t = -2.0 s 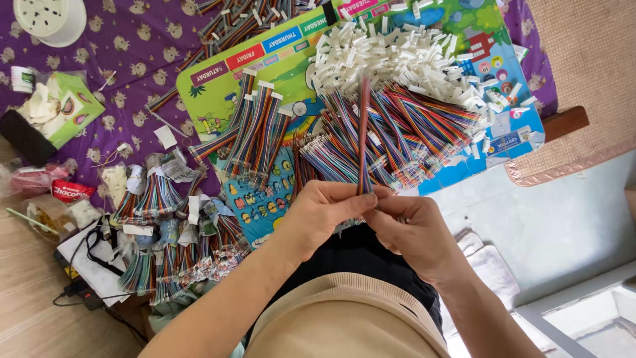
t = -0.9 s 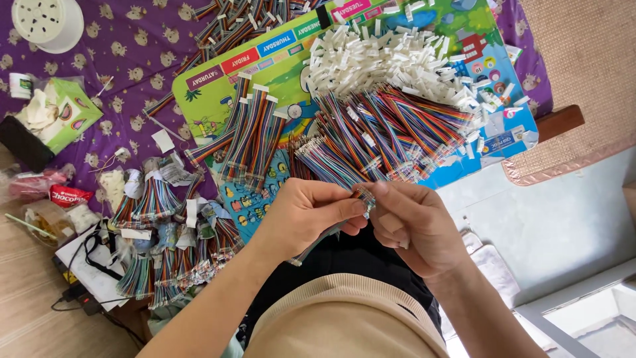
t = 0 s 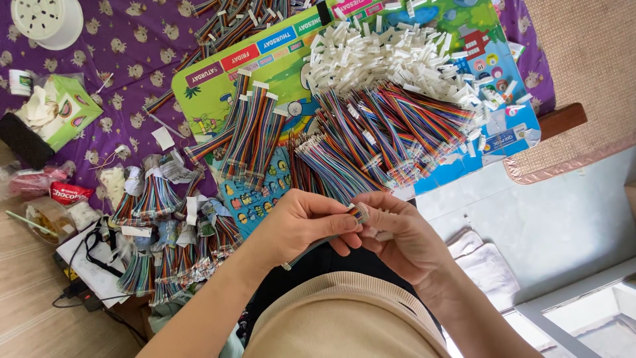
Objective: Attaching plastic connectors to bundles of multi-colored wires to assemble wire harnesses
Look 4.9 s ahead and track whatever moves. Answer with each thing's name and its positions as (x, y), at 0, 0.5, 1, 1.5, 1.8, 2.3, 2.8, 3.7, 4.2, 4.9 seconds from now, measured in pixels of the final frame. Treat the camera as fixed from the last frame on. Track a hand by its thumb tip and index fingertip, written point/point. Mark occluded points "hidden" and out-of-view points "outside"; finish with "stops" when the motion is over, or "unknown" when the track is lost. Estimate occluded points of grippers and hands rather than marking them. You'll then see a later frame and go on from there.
rainbow ribbon wire bundle: (323, 239) (306, 243) (299, 241) (294, 234) (290, 231) (296, 235) (295, 237) (307, 230) (312, 222) (319, 227)
white plastic connector: (356, 208) (363, 225) (362, 225) (358, 226) (352, 221) (356, 225) (355, 228) (350, 223) (350, 218) (354, 221)
handful of white plastic connectors: (384, 235) (396, 242) (401, 216) (398, 218) (390, 214) (394, 218) (393, 220) stops
left hand: (357, 224)/(362, 227) (349, 239)/(350, 245) (348, 238)/(349, 243) (343, 235)/(344, 241) (339, 234)/(340, 239) (342, 235)/(343, 241) (341, 237)/(345, 243) (345, 233)/(345, 246) (342, 226)/(340, 246) (344, 213)/(342, 227)
right hand: (362, 213)/(353, 200) (370, 229)/(359, 214) (369, 231)/(358, 215) (366, 235)/(356, 222) (362, 231)/(354, 217) (363, 232)/(356, 220) (363, 236)/(355, 222) (353, 233)/(350, 219) (350, 223)/(351, 212) (352, 229)/(351, 215)

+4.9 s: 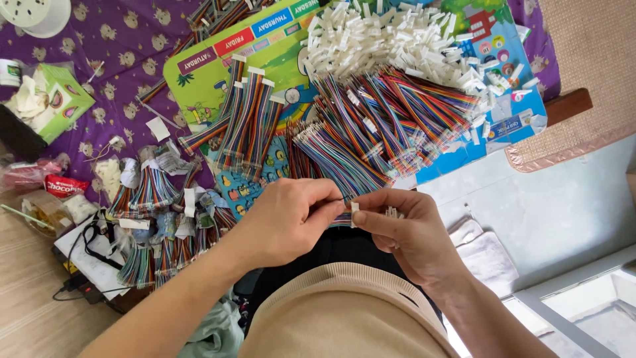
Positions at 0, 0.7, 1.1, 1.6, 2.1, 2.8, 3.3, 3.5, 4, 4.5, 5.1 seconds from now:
rainbow ribbon wire bundle: (318, 219) (293, 239) (309, 234) (253, 122) (245, 129) stops
rainbow ribbon wire bundle: hidden hidden hidden hidden (351, 127) (321, 226) (317, 222) (318, 224) (319, 228) (307, 226) (305, 243)
white plastic connector: (355, 213) (356, 218) (349, 220) (273, 97) stops
white plastic connector: hidden hidden hidden hidden hidden hidden hidden hidden hidden (367, 194) (352, 211)
handful of white plastic connectors: (392, 213) (395, 212) (387, 214) hidden hidden hidden hidden hidden hidden (386, 210) (393, 239)
left hand: (344, 203)/(342, 217) (335, 213)/(344, 221) (338, 212)/(346, 224) (286, 128)/(285, 109) (361, 166)/(369, 163) (364, 196)/(360, 212) (358, 194)/(363, 196) (356, 192)/(362, 197) (352, 196)/(360, 197) (350, 194)/(357, 201) (354, 232)/(358, 236)
right hand: (352, 220)/(351, 205) (362, 226)/(353, 210) (352, 229)/(347, 214) (363, 154)/(370, 153) (351, 181)/(349, 186) (365, 165)/(358, 170) (367, 163)/(360, 183) (374, 165)/(372, 197) (367, 168)/(360, 205) (383, 193)/(359, 175) (361, 219)/(346, 206)

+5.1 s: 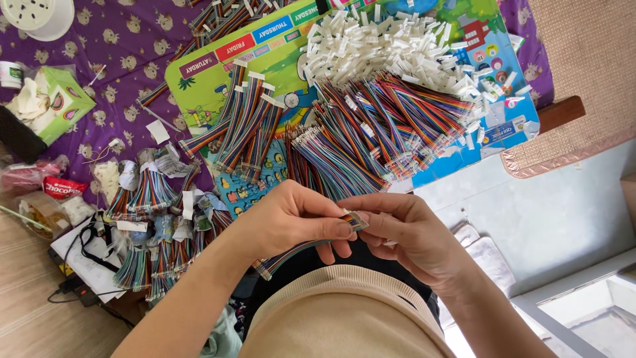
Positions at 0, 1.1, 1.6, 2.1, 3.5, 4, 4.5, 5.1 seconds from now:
rainbow ribbon wire bundle: (303, 245) (293, 239) (287, 232) (288, 233) (247, 152) (245, 123) stops
rainbow ribbon wire bundle: hidden hidden hidden hidden hidden (351, 164) (351, 139) (331, 149)
white plastic connector: (350, 214) (362, 225) (358, 221) (355, 215) (291, 123) (269, 87) stops
handful of white plastic connectors: (390, 242) hidden hidden (399, 213) hidden hidden hidden hidden
left hand: (351, 234)/(356, 238) (344, 238)/(347, 243) (341, 230)/(345, 242) (338, 229)/(348, 239) (281, 137)/(286, 156) (337, 175)/(340, 181) (376, 193)/(381, 179) (355, 175)/(364, 169)
right hand: (359, 221)/(344, 209) (367, 229)/(356, 217) (364, 229)/(354, 216) (359, 222)/(351, 212) (388, 166)/(390, 168) (368, 189)/(381, 189) (372, 204)/(363, 206) (355, 216)/(356, 222)

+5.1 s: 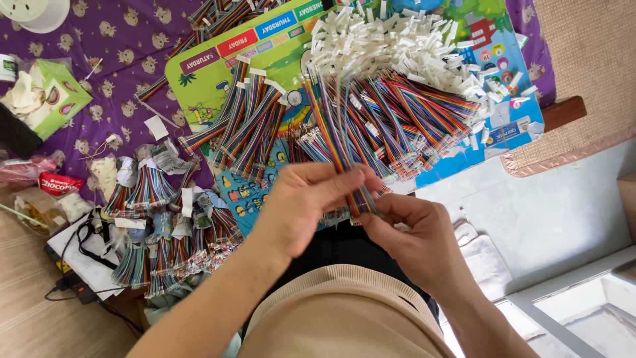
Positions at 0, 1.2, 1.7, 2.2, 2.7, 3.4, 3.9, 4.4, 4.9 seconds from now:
rainbow ribbon wire bundle: (340, 149) (349, 233) (344, 238) (339, 228) (340, 206) (316, 223) (329, 242) (317, 247) (311, 242)
white plastic connector: hidden hidden hidden hidden hidden (389, 196) (374, 217) (382, 232) (379, 228)
handful of white plastic connectors: hidden hidden hidden hidden (407, 211) (402, 215) (399, 242) (418, 248) (417, 220)
left hand: (365, 177)/(374, 171) (380, 211)/(373, 227) (374, 211)/(374, 219) (371, 204)/(370, 207) (366, 189)/(374, 188) (355, 199)/(359, 206) (365, 231)/(371, 234) (361, 247)/(359, 252) (357, 238)/(362, 243)
right hand: (363, 217)/(364, 224) (382, 175)/(368, 194) (379, 177)/(386, 208) (374, 175)/(365, 191) (394, 175)/(370, 183) (391, 196)/(368, 180) (368, 221)/(358, 207) (384, 231)/(372, 221) (379, 229)/(369, 218)

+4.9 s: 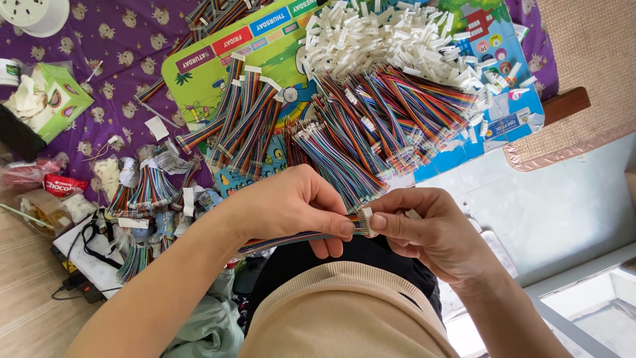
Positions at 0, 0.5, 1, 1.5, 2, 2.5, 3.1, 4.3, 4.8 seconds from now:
rainbow ribbon wire bundle: (298, 237) (297, 235) (304, 224) (318, 212) (299, 224) (225, 102) stops
rainbow ribbon wire bundle: hidden hidden hidden hidden hidden (355, 170) (378, 152) (341, 220) (338, 230)
white plastic connector: (367, 222) (362, 221) (354, 218) (353, 201) (348, 198) (262, 56) stops
handful of white plastic connectors: (410, 214) (405, 215) (396, 217) (393, 211) hidden hidden hidden hidden hidden
left hand: (349, 232)/(354, 238) (346, 235)/(351, 240) (345, 226)/(346, 242) (345, 215)/(345, 238) (336, 196)/(343, 210) (333, 156)/(339, 148) (372, 205)/(401, 194) (376, 199)/(386, 196) (370, 207)/(384, 206)
right hand: (372, 223)/(363, 213) (365, 226)/(363, 213) (354, 220)/(351, 212) (353, 208)/(356, 199) (358, 199)/(357, 191) (370, 199)/(381, 195) (386, 213)/(387, 225) (384, 170)/(399, 208) (378, 172)/(358, 177)

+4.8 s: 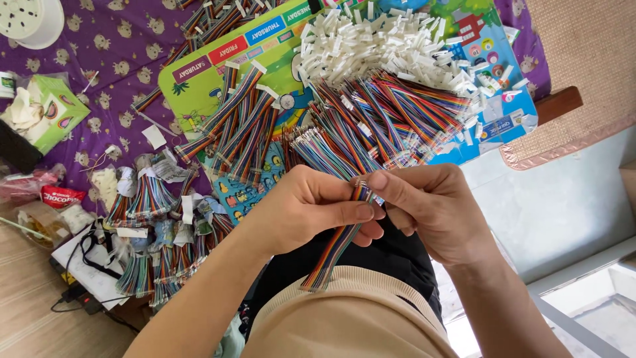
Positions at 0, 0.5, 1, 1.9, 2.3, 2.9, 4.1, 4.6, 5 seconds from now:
rainbow ribbon wire bundle: (338, 237) (333, 236) (316, 225) (322, 236) (317, 248) (296, 237) (290, 240) stops
white plastic connector: hidden hidden hidden (360, 200) (355, 213) (363, 216) (362, 225) (363, 231) (364, 225)
left hand: (368, 213)/(382, 211) (363, 213)/(376, 213) (368, 196)/(373, 200) (361, 224)/(363, 228) (360, 244)/(365, 246) (344, 231)/(347, 236) (340, 237)/(344, 244) stops
right hand: (375, 178)/(355, 183) (366, 175)/(343, 184) (376, 162)/(368, 183) (367, 193)/(361, 183) (365, 220)/(353, 210) (372, 221)/(360, 208) (369, 231)/(359, 218) (368, 234)/(356, 221) (368, 229)/(359, 211)

